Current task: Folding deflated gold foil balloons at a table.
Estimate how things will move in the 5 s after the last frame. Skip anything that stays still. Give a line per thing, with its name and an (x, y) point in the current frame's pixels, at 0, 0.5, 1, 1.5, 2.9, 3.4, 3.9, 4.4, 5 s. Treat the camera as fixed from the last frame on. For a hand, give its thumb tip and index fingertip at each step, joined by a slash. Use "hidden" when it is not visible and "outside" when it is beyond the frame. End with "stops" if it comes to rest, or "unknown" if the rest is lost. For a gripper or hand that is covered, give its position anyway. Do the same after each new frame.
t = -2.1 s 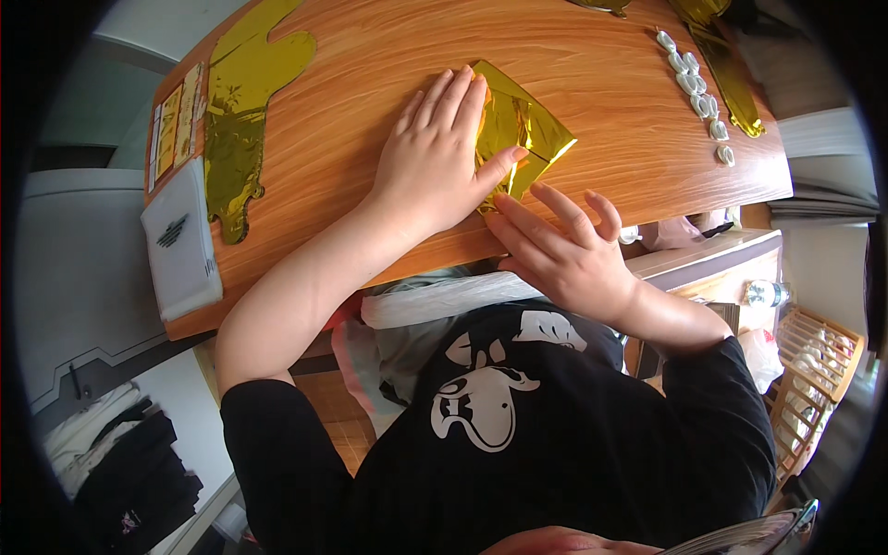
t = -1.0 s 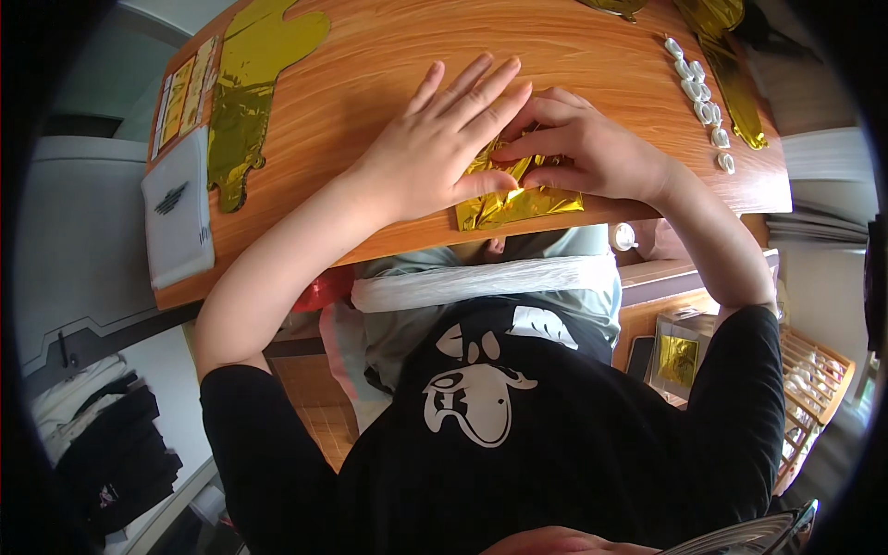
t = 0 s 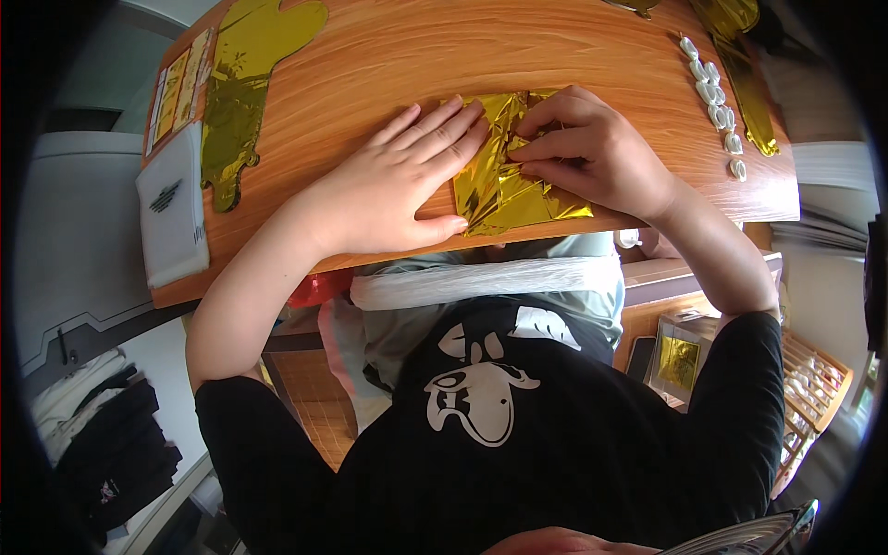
folded gold foil balloon: (516, 164) (516, 164) (517, 163) (511, 160) (527, 165) (530, 160) (530, 162) (522, 182) (511, 159)
left hand: (454, 218)/(483, 124) (466, 207)/(481, 119) (491, 213)/(546, 159) (492, 211)/(521, 156) (518, 183)/(562, 130) (523, 189)/(566, 133) (525, 195)/(566, 135) (505, 214)/(553, 167) (488, 165)/(527, 114)
right hand: (540, 168)/(522, 153) (537, 170)/(521, 151) (548, 152)/(538, 129) (563, 195)/(545, 161) (516, 263)/(486, 251) (512, 267)/(485, 245) (512, 263)/(489, 243) (571, 193)/(569, 165) (514, 218)/(519, 180)

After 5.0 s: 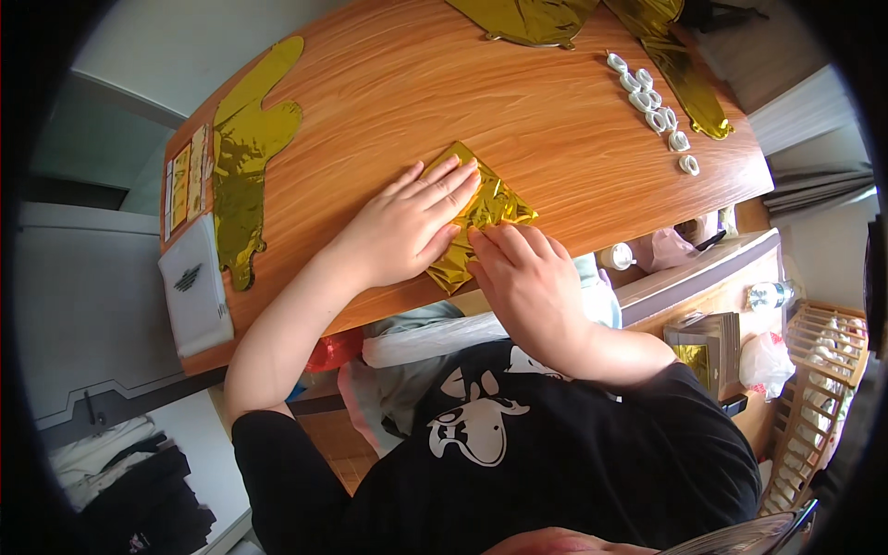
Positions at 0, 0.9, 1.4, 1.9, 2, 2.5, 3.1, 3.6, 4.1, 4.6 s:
left hand: (452, 227)/(476, 176) (458, 235)/(478, 171) (442, 201)/(464, 150) (431, 184)/(450, 143) (445, 213)/(470, 157) (448, 224)/(478, 164) (445, 240)/(484, 181) (459, 249)/(485, 183) (464, 241)/(487, 186) (456, 232)/(482, 182)
right hand: (480, 268)/(477, 235) (501, 249)/(485, 223) (508, 209)/(512, 162) (499, 212)/(474, 185) (501, 213)/(481, 192) (527, 215)/(524, 190) (538, 218)/(533, 203) (549, 234)/(533, 211) (546, 258)/(530, 227) (527, 209)/(509, 191)

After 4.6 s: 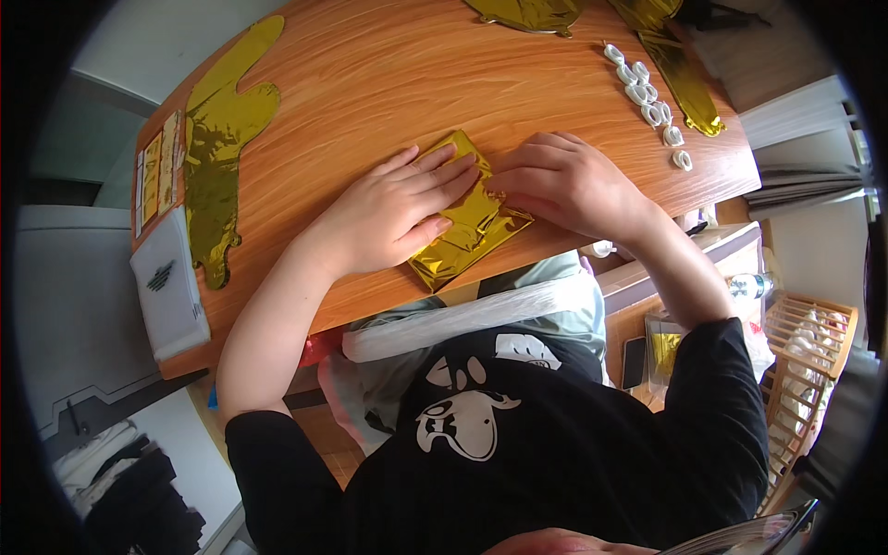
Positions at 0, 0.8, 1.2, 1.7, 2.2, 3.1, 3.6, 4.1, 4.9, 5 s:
folded gold foil balloon: (458, 212) (457, 221) (435, 214) (425, 222) stops
left hand: (442, 224)/(470, 171) (453, 214)/(451, 124) (334, 224)/(324, 173) (397, 243)/(363, 222) (389, 204)/(380, 190) (387, 262)/(374, 260) (382, 275)/(367, 256) (386, 275)/(370, 273) (398, 310)/(382, 286) (400, 311)/(381, 286)
right hand: (518, 200)/(500, 181) (482, 204)/(461, 163) (480, 205)/(454, 183) (455, 211)/(460, 187) (451, 197)/(464, 179) (469, 233)/(422, 204) (463, 250)/(427, 204) (414, 230)/(390, 219) (432, 244)/(391, 250) (431, 245)/(393, 249)

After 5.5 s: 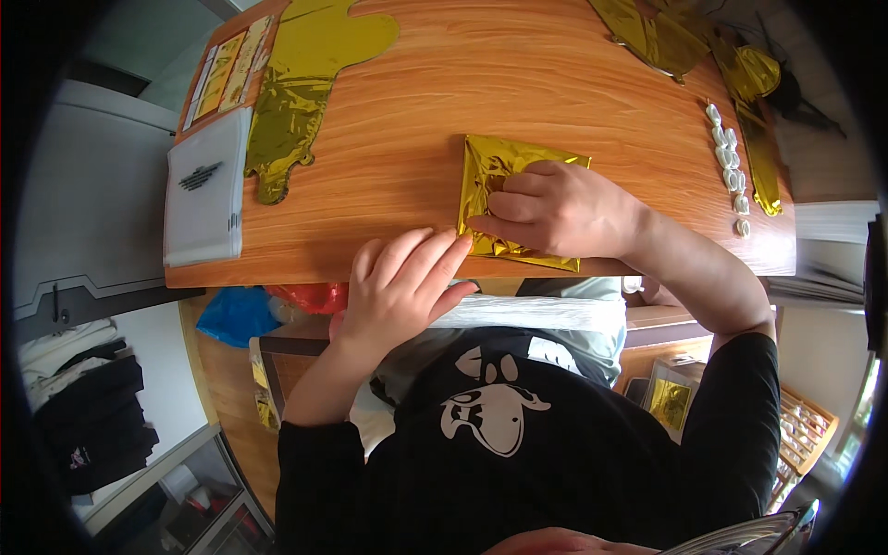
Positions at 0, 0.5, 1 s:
left hand: (472, 285)/(462, 241) (492, 290)/(475, 261) (453, 282)/(462, 238)
right hand: (523, 233)/(482, 220) (502, 297)/(495, 232) (503, 282)/(495, 241)

